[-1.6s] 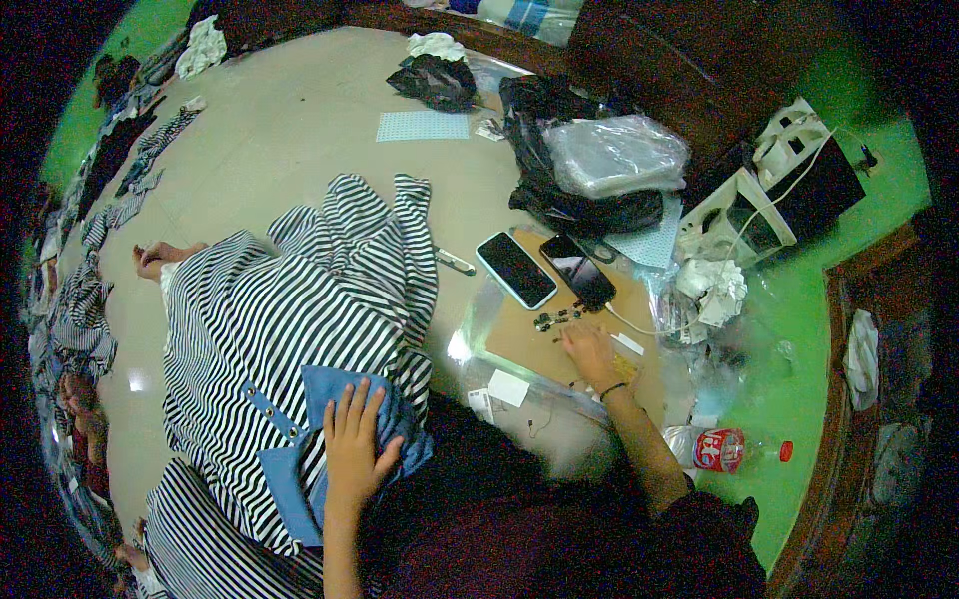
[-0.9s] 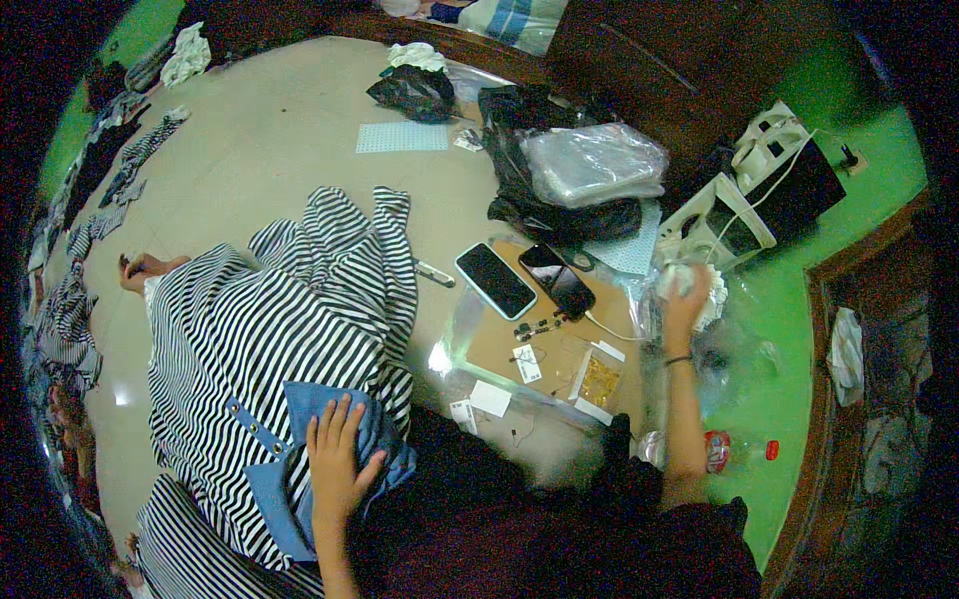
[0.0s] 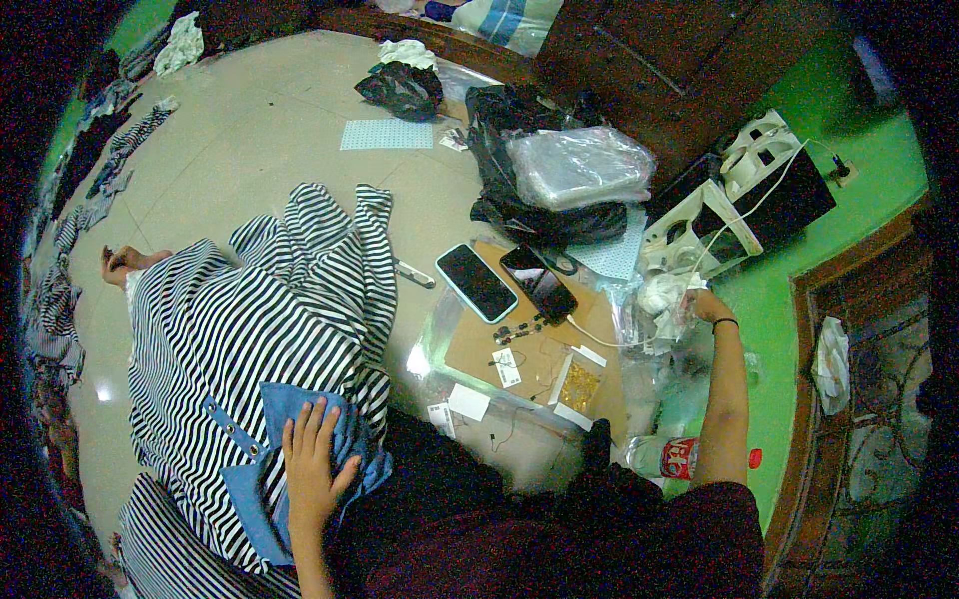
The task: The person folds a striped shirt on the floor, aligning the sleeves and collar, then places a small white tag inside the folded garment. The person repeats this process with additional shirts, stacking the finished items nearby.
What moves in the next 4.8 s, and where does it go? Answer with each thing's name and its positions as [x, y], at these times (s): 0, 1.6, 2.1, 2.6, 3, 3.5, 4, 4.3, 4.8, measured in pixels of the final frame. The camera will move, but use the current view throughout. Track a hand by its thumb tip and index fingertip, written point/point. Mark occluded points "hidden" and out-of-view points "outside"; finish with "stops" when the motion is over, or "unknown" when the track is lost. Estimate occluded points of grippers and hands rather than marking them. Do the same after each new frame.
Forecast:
white hang tag: hidden hidden hidden hidden [501, 317] [524, 309] [331, 413] [303, 403] [275, 428]
bunch of white tags: [674, 297] hidden [492, 325] [496, 325] [484, 331] stops
left hand: [358, 457]/[331, 411] [378, 429]/[355, 384] [380, 428]/[356, 384] [378, 434]/[352, 388] [376, 436]/[351, 391] [367, 434]/[317, 388] [321, 431]/[324, 433] [288, 422]/[291, 413] [276, 437]/[284, 403]

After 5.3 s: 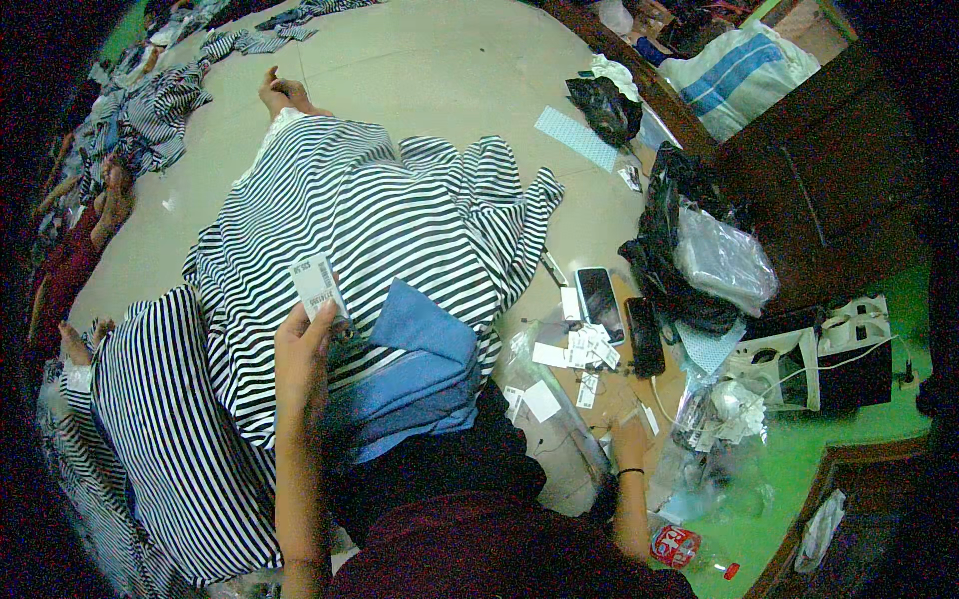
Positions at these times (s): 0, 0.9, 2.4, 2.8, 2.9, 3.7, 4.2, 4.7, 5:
white hang tag: [316, 288] [329, 284] [325, 290] [325, 290] [325, 290] [331, 289] [346, 257] [472, 322] [472, 323]
left hand: [329, 301]/[338, 292] [330, 307]/[341, 295] [363, 355]/[340, 349] [359, 368]/[336, 361] [359, 368]/[343, 362] [350, 344]/[348, 311] [340, 374]/[336, 349] [361, 430]/[375, 418] [378, 395]/[386, 389]
right hand: [612, 418]/[623, 424] [630, 409]/[632, 410] [376, 369]/[374, 355] [375, 377]/[370, 364] [374, 376]/[370, 362] [369, 307]/[370, 303] [416, 232]/[422, 225] [405, 372]/[410, 364] [402, 376]/[404, 369]

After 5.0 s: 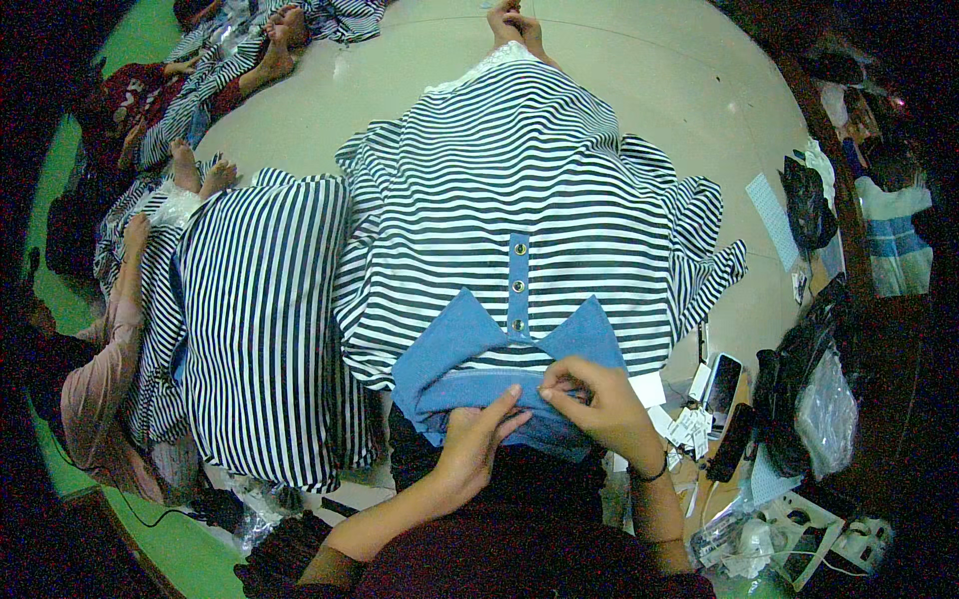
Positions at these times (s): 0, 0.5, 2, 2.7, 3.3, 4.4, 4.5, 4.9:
white hang tag: [646, 389] [636, 397] [616, 396] [621, 398] [619, 398] [607, 395] stops
left hand: [513, 395]/[518, 387] [517, 404]/[517, 392] [527, 398]/[513, 392] [509, 395]/[514, 387] [509, 397]/[502, 378] [507, 401]/[501, 383] stops
right hand: [549, 393]/[552, 385] [534, 395]/[538, 387] [521, 388]/[522, 385] [520, 393]/[523, 385] [520, 390]/[522, 382] [517, 397]/[513, 385] [514, 399]/[516, 388] [510, 404]/[514, 387]

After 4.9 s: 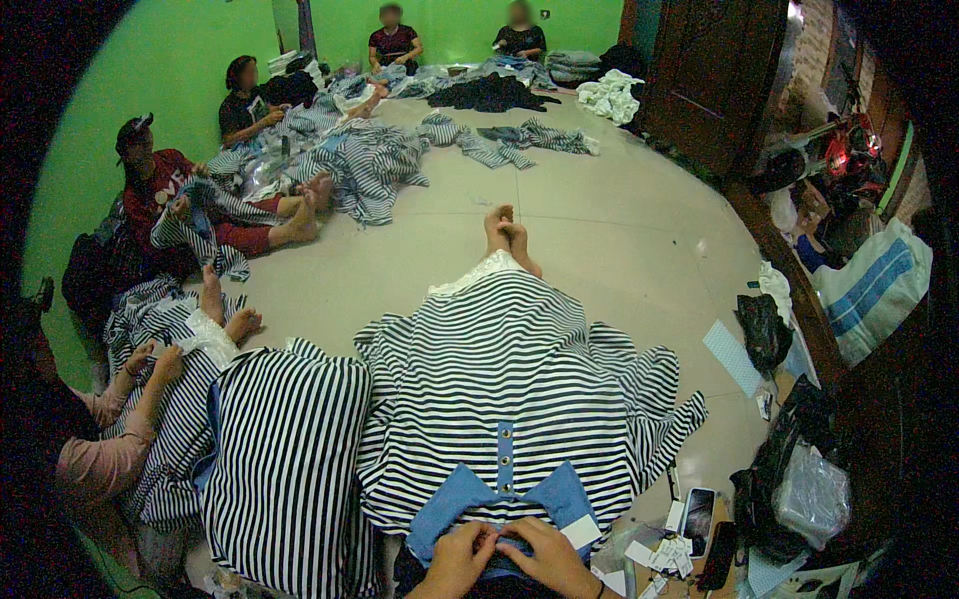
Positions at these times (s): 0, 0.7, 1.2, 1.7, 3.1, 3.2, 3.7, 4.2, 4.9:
white hang tag: [580, 533] [574, 536] [572, 536] [561, 523] [484, 481] [484, 481] [484, 481] [484, 481] hidden
left hand: [498, 539]/[489, 534] [495, 532]/[485, 530] [499, 541]/[488, 533] [496, 540]/[492, 533] [422, 549]/[428, 535] [424, 549]/[429, 535] [417, 547]/[417, 534] [412, 540]/[421, 524] [441, 357]/[440, 361]
right hand: [502, 545]/[505, 533] [502, 545]/[506, 532] [500, 547]/[504, 536] [572, 561]/[572, 531] [532, 503]/[531, 480] [519, 489]/[518, 469] [512, 497]/[528, 467] [591, 550]/[582, 533] [578, 343]/[578, 345]

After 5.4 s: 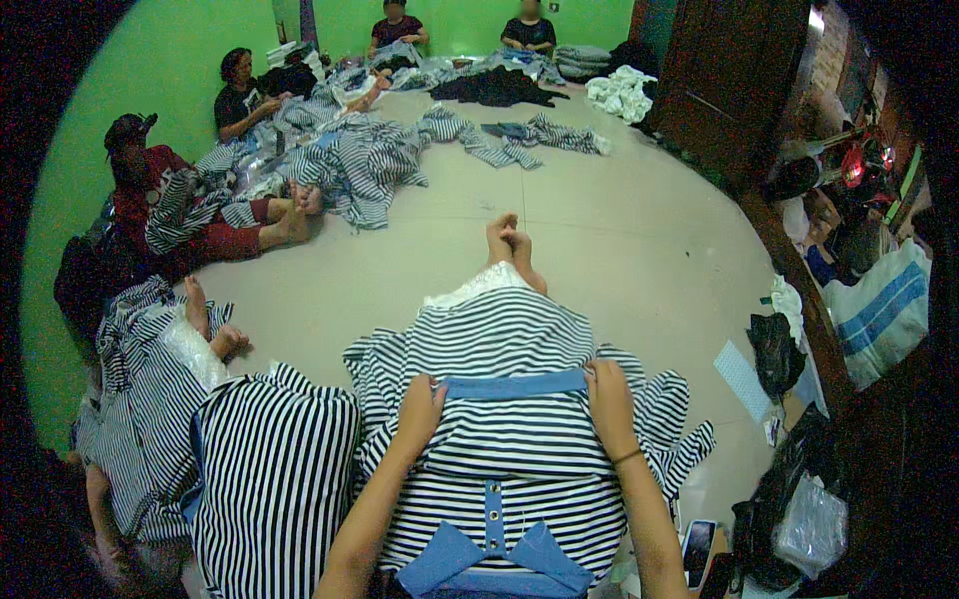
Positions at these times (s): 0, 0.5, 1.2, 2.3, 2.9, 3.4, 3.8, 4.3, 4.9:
left hand: [443, 389]/[432, 383] [549, 582]/[550, 560] [542, 577]/[551, 543] [583, 581]/[595, 552] [581, 582]/[595, 551] outside [550, 583]/[558, 569] [538, 517]/[531, 497] [431, 566]/[421, 540]
right hand: [585, 379]/[591, 372] [535, 536]/[531, 523] [634, 486]/[635, 482] outside outside unknown

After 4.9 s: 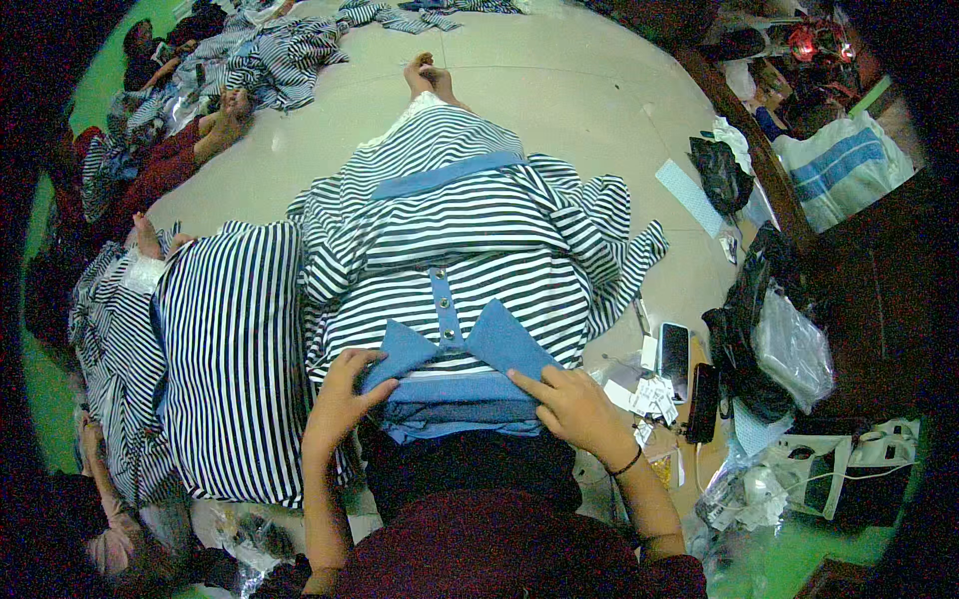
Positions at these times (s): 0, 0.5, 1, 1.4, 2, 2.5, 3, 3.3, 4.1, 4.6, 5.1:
thread snips: [641, 316] [641, 316] [641, 316] [641, 316] [656, 311] [498, 359] [454, 346] [444, 326] [421, 318] [626, 294] [633, 322]
left hand: [391, 382]/[377, 355] [376, 327]/[369, 318] [456, 367]/[443, 351] [446, 352]/[440, 349] [460, 390]/[451, 385] [461, 399]/[455, 401] [418, 378]/[414, 378] [404, 323]/[406, 310] [408, 321]/[408, 317] [528, 359]/[547, 341] [604, 481]/[617, 473]
right hand: [539, 408]/[514, 373] [492, 361]/[482, 337] [643, 347]/[644, 337] [642, 368]/[646, 359] [655, 328]/[670, 322] [536, 381]/[561, 363] [501, 370]/[527, 350] [479, 357]/[511, 345] [450, 350]/[485, 348] [613, 305]/[625, 312] [624, 327]/[642, 331]

